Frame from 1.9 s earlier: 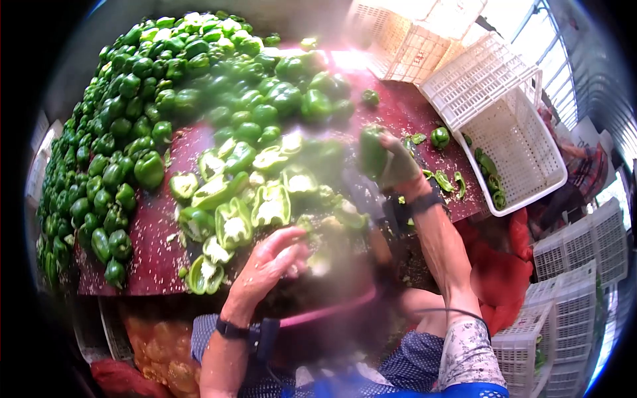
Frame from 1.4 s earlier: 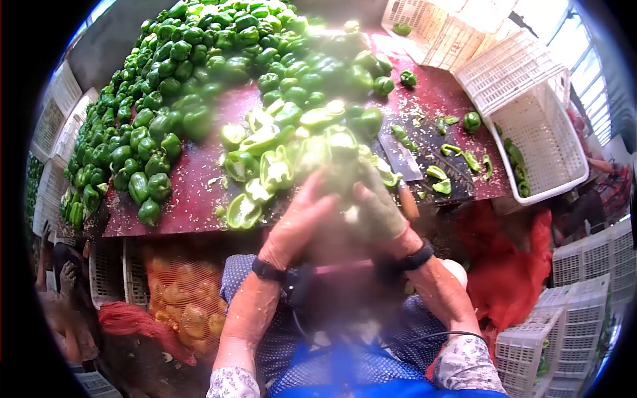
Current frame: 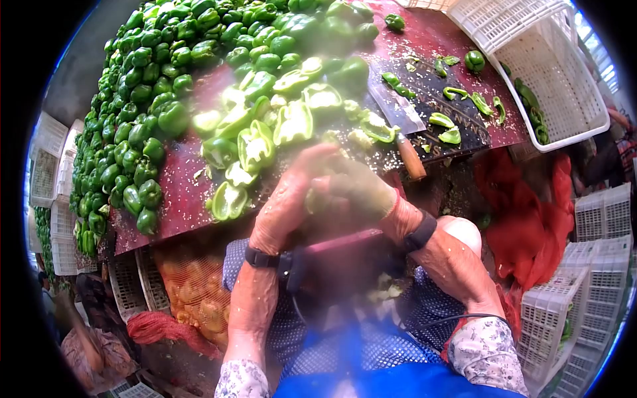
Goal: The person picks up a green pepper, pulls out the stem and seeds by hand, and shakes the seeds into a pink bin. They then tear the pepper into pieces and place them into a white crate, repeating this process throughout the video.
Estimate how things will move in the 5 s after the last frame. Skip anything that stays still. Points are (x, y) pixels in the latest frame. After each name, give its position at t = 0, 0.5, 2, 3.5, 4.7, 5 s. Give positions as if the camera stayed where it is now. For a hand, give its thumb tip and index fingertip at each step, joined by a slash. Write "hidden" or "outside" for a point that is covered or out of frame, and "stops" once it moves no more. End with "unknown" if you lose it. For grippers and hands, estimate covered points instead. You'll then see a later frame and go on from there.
green pepper piece: (322, 191) (322, 188) hidden (335, 159) hidden hidden
left hand: (316, 162)/(331, 148) (310, 158)/(317, 150) (281, 151)/(316, 137) (300, 159)/(319, 143) (266, 149)/(283, 134) (236, 160)/(256, 140)
right hand: (314, 179)/(305, 169) (317, 186)/(329, 171) (313, 185)/(317, 179) (345, 178)/(343, 160) (366, 156)/(349, 143) (338, 197)/(324, 173)

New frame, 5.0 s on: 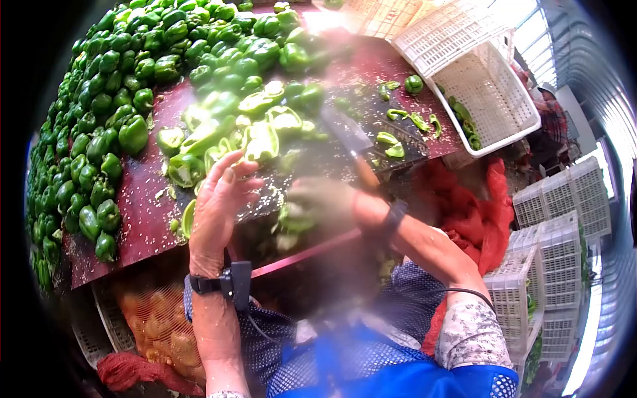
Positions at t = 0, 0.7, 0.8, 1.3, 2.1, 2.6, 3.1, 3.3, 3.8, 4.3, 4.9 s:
cleaver with wooden handle: (350, 136) (351, 133) (351, 135) (370, 139) (351, 128) (323, 185) (364, 128) stops
green pepper half: (261, 141) (261, 141) (261, 141) (261, 141) (261, 141) (261, 141) (261, 141) (258, 136) (285, 165) (282, 177) (283, 175)
green pepper scraps: (391, 145) (391, 145) (391, 145) (383, 99) (303, 165) hidden hidden hidden hidden hidden hidden
left hand: (227, 169)/(241, 153) (242, 164)/(253, 151) (245, 164)/(255, 152) (266, 162)/(276, 153) (254, 162)/(262, 151) (212, 171)/(222, 157) (208, 163)/(219, 147) (203, 164)/(214, 147) (272, 167)/(266, 144) (292, 179)/(279, 154) (280, 169)/(275, 154)
right hand: (306, 209)/(290, 189) (356, 168)/(360, 156) (366, 162)/(367, 151) (390, 179)/(388, 162) (386, 160)/(378, 142) (377, 209)/(364, 181) (274, 153)/(265, 144) (263, 153)/(255, 146) (291, 160)/(277, 148) (313, 191)/(313, 162) (315, 167)/(310, 156)

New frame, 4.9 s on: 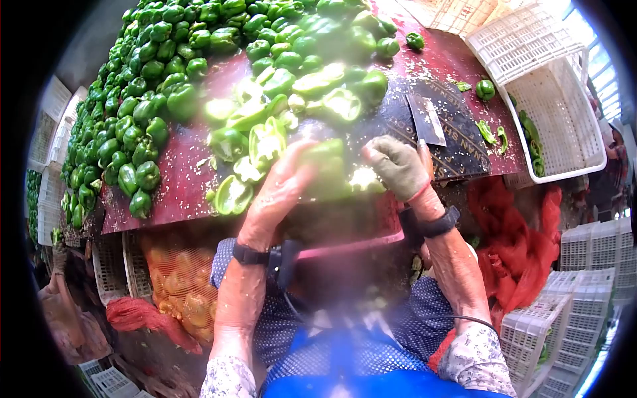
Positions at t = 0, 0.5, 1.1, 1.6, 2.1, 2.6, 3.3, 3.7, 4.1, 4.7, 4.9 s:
green pepper half: (323, 169) (342, 169) (329, 162) (341, 182) (331, 172) (585, 254) hidden hidden hidden hidden hidden
glossy green pepper half: hidden hidden hidden hidden hidden hidden (342, 103) (334, 118) (332, 167) (318, 151) (274, 137)
left hand: (319, 163)/(319, 144) (317, 167)/(323, 136) (325, 174)/(328, 150) (338, 188)/(340, 155) (323, 184)/(326, 153) (333, 184)/(324, 151) (279, 154)/(285, 133) (285, 150)/(291, 128) (310, 171)/(319, 152) (298, 158)/(324, 149) (251, 144)/(266, 125)
right hand: (363, 163)/(361, 151) (361, 168)/(349, 160) (355, 175)/(349, 149) (351, 175)/(352, 165) (352, 179)/(351, 156) (562, 272)/(567, 261) (334, 112)/(336, 101) (337, 128)/(328, 119) (337, 171)/(326, 157) (328, 156)/(327, 128) (365, 130)/(369, 112)

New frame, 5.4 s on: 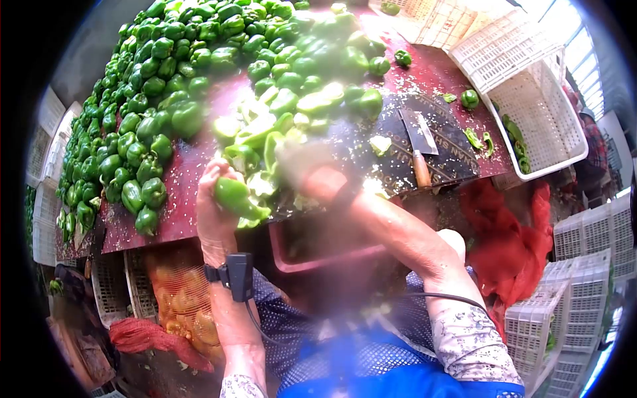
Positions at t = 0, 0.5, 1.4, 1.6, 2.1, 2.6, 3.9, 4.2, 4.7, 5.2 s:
glossy green pepper half: (237, 197) (291, 197) (318, 209) (321, 225) (322, 221) (319, 231) (336, 235) (337, 236) (337, 226) (329, 225)
long green pepper half: (277, 154) (295, 158) (314, 163) (321, 182) (325, 180) (316, 182) (328, 187) (324, 185) (351, 191) (352, 177)
left hand: (212, 168)/(222, 165) (283, 161)/(283, 147) (322, 165)/(321, 149) (333, 176)/(330, 159) (324, 172)/(324, 155) (309, 177)/(328, 172) (343, 180)/(343, 173) (342, 181)/(347, 179) (349, 178)/(343, 169) (329, 162)/(336, 167)
right hand: (291, 161)/(288, 153) (318, 171)/(315, 160) (333, 188)/(324, 158) (335, 203)/(326, 170) (345, 168)/(353, 149) (339, 180)/(343, 155) (355, 171)/(354, 167) (343, 193)/(339, 179) (360, 158)/(359, 152) (369, 188)/(356, 174)

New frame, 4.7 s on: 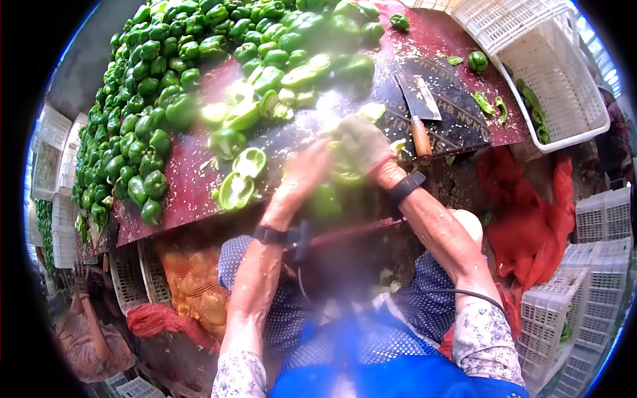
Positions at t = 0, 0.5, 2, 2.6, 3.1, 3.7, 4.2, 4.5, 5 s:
glossy green pepper half: (323, 202) (311, 202) (229, 201) (260, 159) (266, 151) (252, 198) (262, 215) (277, 219) (299, 219)
long green pepper half: (343, 164) (337, 150) hidden hidden hidden hidden (332, 225) (365, 231) (321, 162)
left hand: (331, 151)/(328, 141) (303, 136)/(317, 139) (204, 156)/(225, 143) (226, 151)/(243, 144) (237, 148)/(254, 137) (230, 147)/(247, 133) (241, 161)/(258, 151) (273, 165)/(284, 154) (305, 164)/(304, 136)
right hand: (345, 128)/(344, 122) (343, 160)/(332, 145) (348, 194)/(346, 186) (355, 185)/(352, 179) (357, 184)/(354, 178) (330, 178)/(323, 167) (327, 210)/(314, 200) (339, 208)/(324, 201) (327, 161)/(323, 136)

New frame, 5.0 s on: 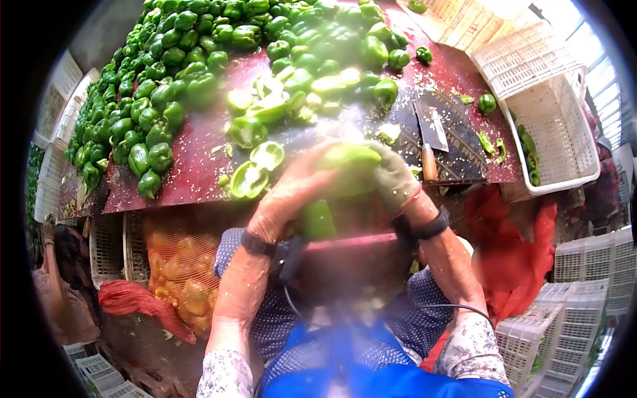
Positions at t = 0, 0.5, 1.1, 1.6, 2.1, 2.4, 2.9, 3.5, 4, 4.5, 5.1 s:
glossy green pepper half: (318, 217) (341, 182) (449, 146) (374, 176) (414, 172) (529, 199) hidden hidden hidden hidden hidden
long green pepper half: (348, 167) (394, 177) (469, 160) (407, 194) (413, 213) (527, 206) hidden hidden hidden hidden hidden
round green pepper half: (249, 180) (249, 180) (249, 180) (249, 180) (249, 180) (249, 180) (249, 180) (306, 168) (355, 142) hidden hidden
left hand: (337, 165)/(336, 140) (331, 144)/(332, 130) (335, 136)/(333, 124) (379, 108)/(373, 95) (397, 128)/(395, 105) (474, 148)/(468, 133) (233, 170)/(228, 160) (308, 160)/(297, 153) (339, 149)/(347, 127) (354, 178)/(363, 131) (364, 170)/(362, 139)
right hand: (354, 168)/(352, 145) (376, 192)/(396, 154) (440, 168)/(439, 153) (443, 174)/(445, 159) (419, 205)/(420, 187) (516, 205)/(525, 193) (561, 277)/(565, 270) (360, 186)/(355, 178) (366, 139)/(360, 139) (354, 145)/(350, 144) (357, 146)/(356, 147)

